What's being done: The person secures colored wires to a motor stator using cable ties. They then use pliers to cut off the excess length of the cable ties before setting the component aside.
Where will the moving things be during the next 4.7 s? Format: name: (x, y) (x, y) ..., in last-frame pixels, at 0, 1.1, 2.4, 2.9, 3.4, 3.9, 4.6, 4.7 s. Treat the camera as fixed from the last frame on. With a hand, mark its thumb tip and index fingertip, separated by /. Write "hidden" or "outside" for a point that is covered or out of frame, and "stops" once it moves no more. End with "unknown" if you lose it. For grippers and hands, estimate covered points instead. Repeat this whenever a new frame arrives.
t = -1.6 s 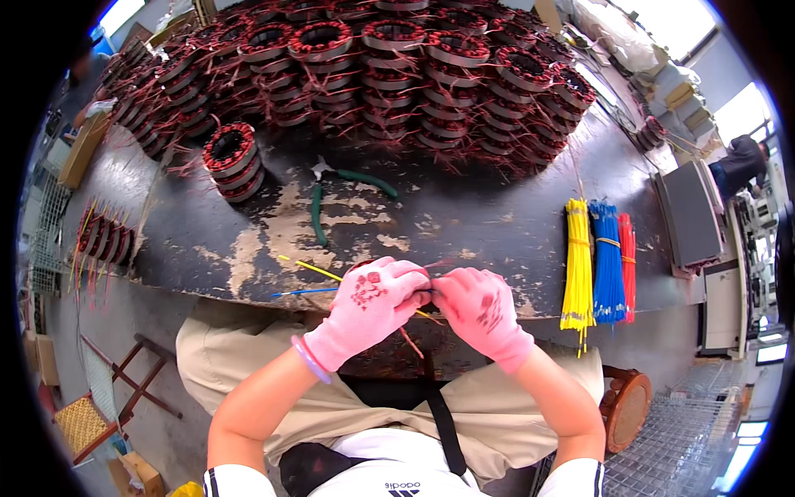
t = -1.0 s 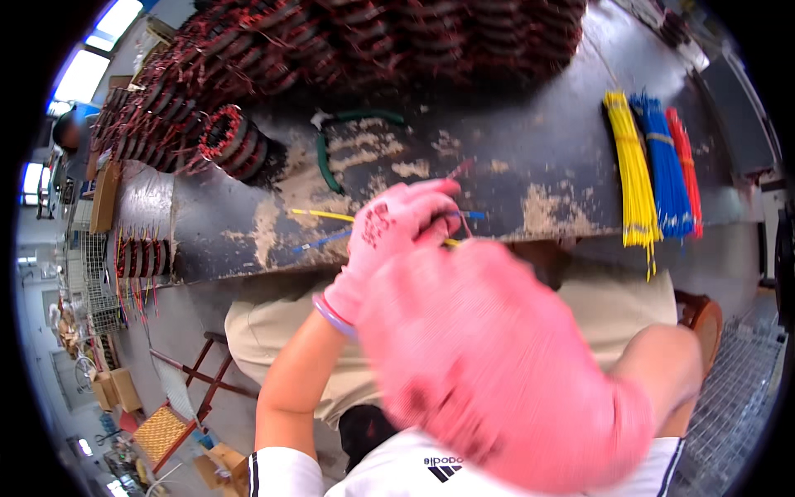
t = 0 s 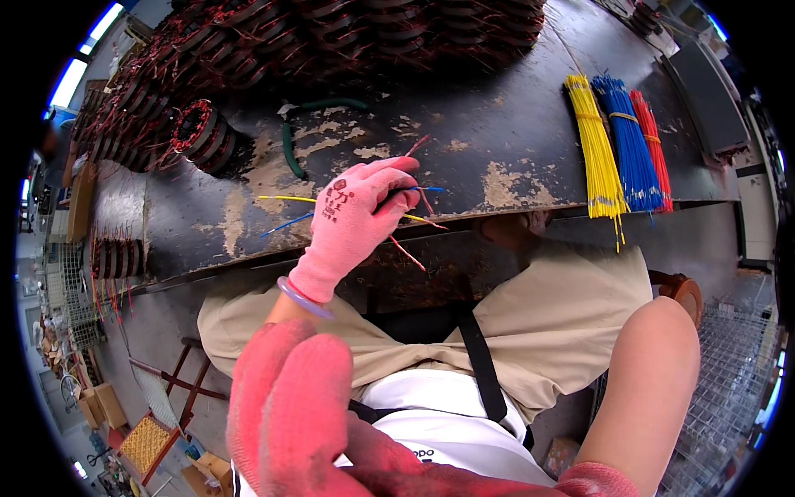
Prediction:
left hand: (404, 196)/(407, 188) (416, 205)/(420, 189) (418, 210)/(417, 197) (418, 211)/(416, 200) (425, 219)/(424, 208) (404, 211)/(402, 203) stops
right hand: (393, 355)/(365, 341) (437, 214)/(432, 190) (433, 203)/(436, 205) (440, 204)/(436, 221) (448, 204)/(459, 214) (433, 210)/(419, 184) (427, 212)/(432, 208) (427, 201)/(423, 213)

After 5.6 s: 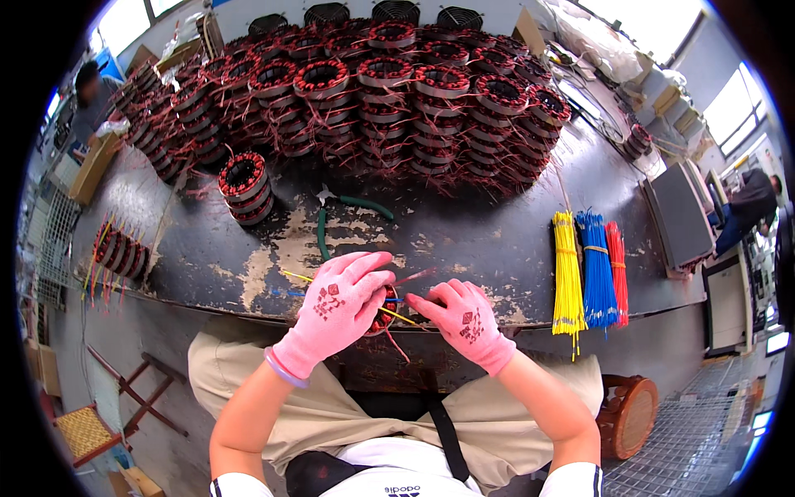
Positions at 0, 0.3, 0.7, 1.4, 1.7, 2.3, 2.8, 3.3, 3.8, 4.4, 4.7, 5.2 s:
left hand: (381, 292)/(390, 275) (412, 336)/(412, 307) (470, 382)/(483, 371) outside outside outside/(460, 480) outside/(475, 466) (491, 433)/(492, 378) (463, 385)/(488, 384) (483, 395)/(488, 393) (589, 334)/(563, 302) (481, 333)/(473, 310)
right hand: (432, 313)/(409, 298) (449, 274)/(442, 248) (478, 244)/(466, 222) outside/(210, 458) outside/(189, 386) outside/(189, 355) outside/(149, 346) (486, 228)/(449, 183) (502, 183)/(501, 171) (427, 298)/(438, 280) (521, 261)/(529, 229) (613, 299)/(618, 299)

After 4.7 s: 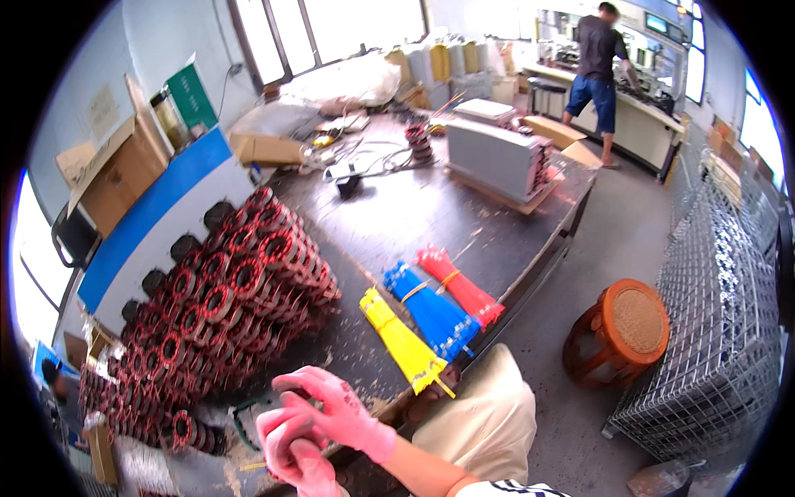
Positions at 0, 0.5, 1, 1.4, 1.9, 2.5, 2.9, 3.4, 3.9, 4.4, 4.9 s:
single red lead wire: hidden hidden hidden hidden hidden hidden hidden hidden (294, 390) (262, 472) (281, 471)
left hand: (297, 442)/(304, 420) (306, 454)/(301, 442) (300, 464)/(292, 451) (301, 463)/(295, 451) (297, 473)/(295, 460) (289, 477)/(290, 467) (282, 476)/(283, 466) (280, 485)/(277, 472) (298, 471)/(282, 461) (277, 441)/(267, 432) (293, 441)/(289, 433)
right hand: (289, 403)/(279, 382) (473, 302)/(483, 293) (469, 285)/(469, 273) (469, 287)/(471, 266) (454, 287)/(443, 266) (458, 285)/(458, 258) (487, 301)/(495, 294) (510, 298)/(516, 295) (383, 409)/(388, 406) (310, 433)/(318, 431) (308, 434)/(308, 429)

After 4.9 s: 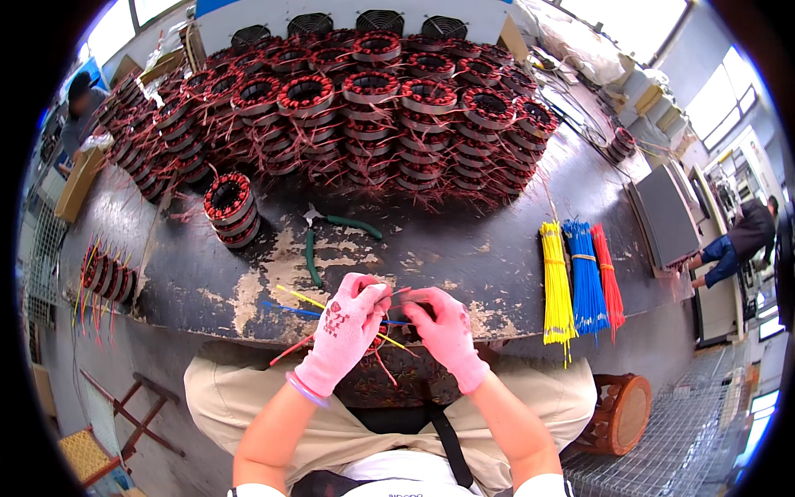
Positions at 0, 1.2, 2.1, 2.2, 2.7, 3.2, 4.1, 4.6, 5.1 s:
left hand: (383, 303)/(387, 291) (404, 326)/(405, 314) (407, 328)/(408, 317) (406, 327)/(407, 317) (408, 328)/(408, 318) stops
right hand: (406, 307)/(404, 299) (408, 304)/(405, 303) (428, 319)/(425, 307) (422, 318)/(421, 310) (420, 321)/(424, 308) (425, 321)/(424, 311) (425, 324)/(422, 312) (476, 336)/(488, 339) (422, 333)/(419, 336)

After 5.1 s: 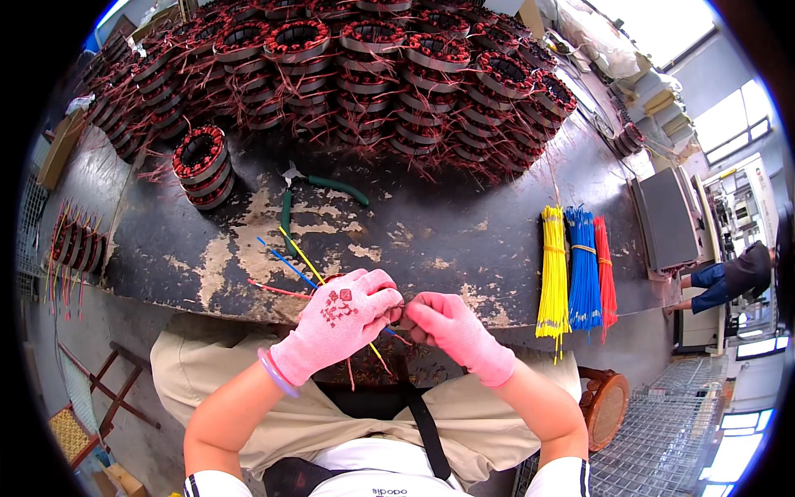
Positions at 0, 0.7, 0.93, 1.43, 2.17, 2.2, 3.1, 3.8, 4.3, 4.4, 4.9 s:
motor stator with red coils and yellow and blue leads: (343, 304) (342, 305) (343, 306) (346, 305) (361, 310) (364, 309) (318, 263) stops
green-handled cutting pliers: (307, 194) (307, 194) (307, 194) (307, 194) (299, 194) (304, 191) (424, 309) (419, 298) (416, 302) (415, 300) (429, 297)
single red lead wire: (318, 298) (315, 299) (316, 298) (331, 302) (332, 315) (337, 314) (321, 256) (320, 259) (316, 260) stops
left hand: (388, 316)/(393, 307) (389, 316)/(391, 306) (395, 314)/(391, 304) (332, 332)/(352, 278) (374, 342)/(370, 274) (375, 341)/(370, 273) (315, 309)/(335, 238) (322, 307)/(332, 238) (330, 301)/(323, 233) (331, 301)/(323, 234) (338, 299)/(311, 237)
right hand: (405, 316)/(401, 319) (421, 309)/(426, 291) (413, 315)/(406, 300) (419, 306)/(391, 291) (287, 239)/(344, 193) (290, 239)/(346, 192) (431, 314)/(405, 324) (422, 292)/(401, 303) (422, 305)/(399, 317) (420, 300)/(397, 314) (430, 297)/(405, 310)

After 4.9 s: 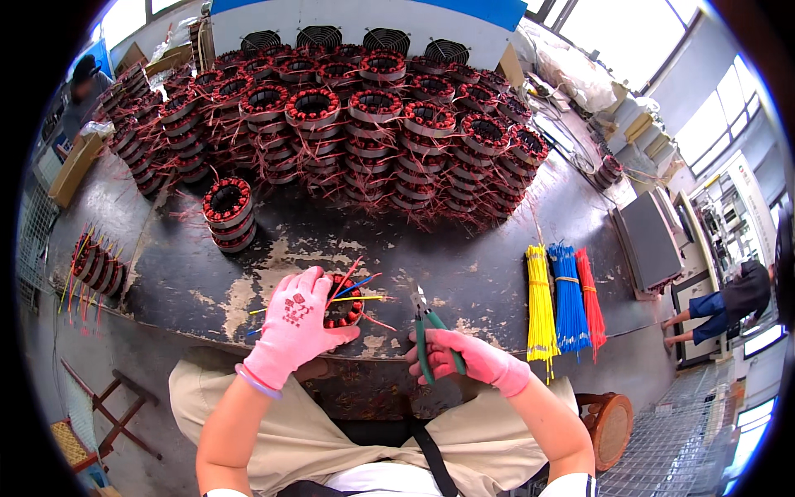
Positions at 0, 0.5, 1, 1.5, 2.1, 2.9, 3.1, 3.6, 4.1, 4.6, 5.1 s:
motor stator with red coils and yellow and blue leads: (334, 303) (335, 301) (337, 302) (327, 301) (327, 299) (288, 305) (233, 306) (224, 310) (219, 306) (83, 272) (80, 243)
green-handled cutting pliers: (430, 328) (418, 335) (414, 333) (425, 324) (410, 328) (414, 289) (315, 242) (306, 232) stops
single red lead wire: (329, 304) (328, 304) (328, 306) (324, 316) (324, 314) (278, 314) (224, 311) (217, 309) (210, 310) (78, 272) (75, 242)
left hand: (350, 334)/(326, 279) (349, 334)/(329, 278) (350, 334)/(328, 278) (354, 326)/(311, 276) (351, 325)/(310, 275) (301, 330)/(274, 269) (244, 332)/(220, 276) (235, 336)/(210, 278) (234, 334)/(208, 276) (110, 292)/(77, 249) (93, 246)/(73, 227)
right hand: (430, 329)/(409, 342) (423, 333)/(402, 350) (420, 330)/(398, 348) (429, 323)/(407, 339) (415, 322)/(396, 342) (415, 319)/(434, 283) (318, 265)/(341, 226) (360, 370)/(340, 328) (404, 314)/(391, 279) (400, 317)/(400, 284) (406, 317)/(404, 283)

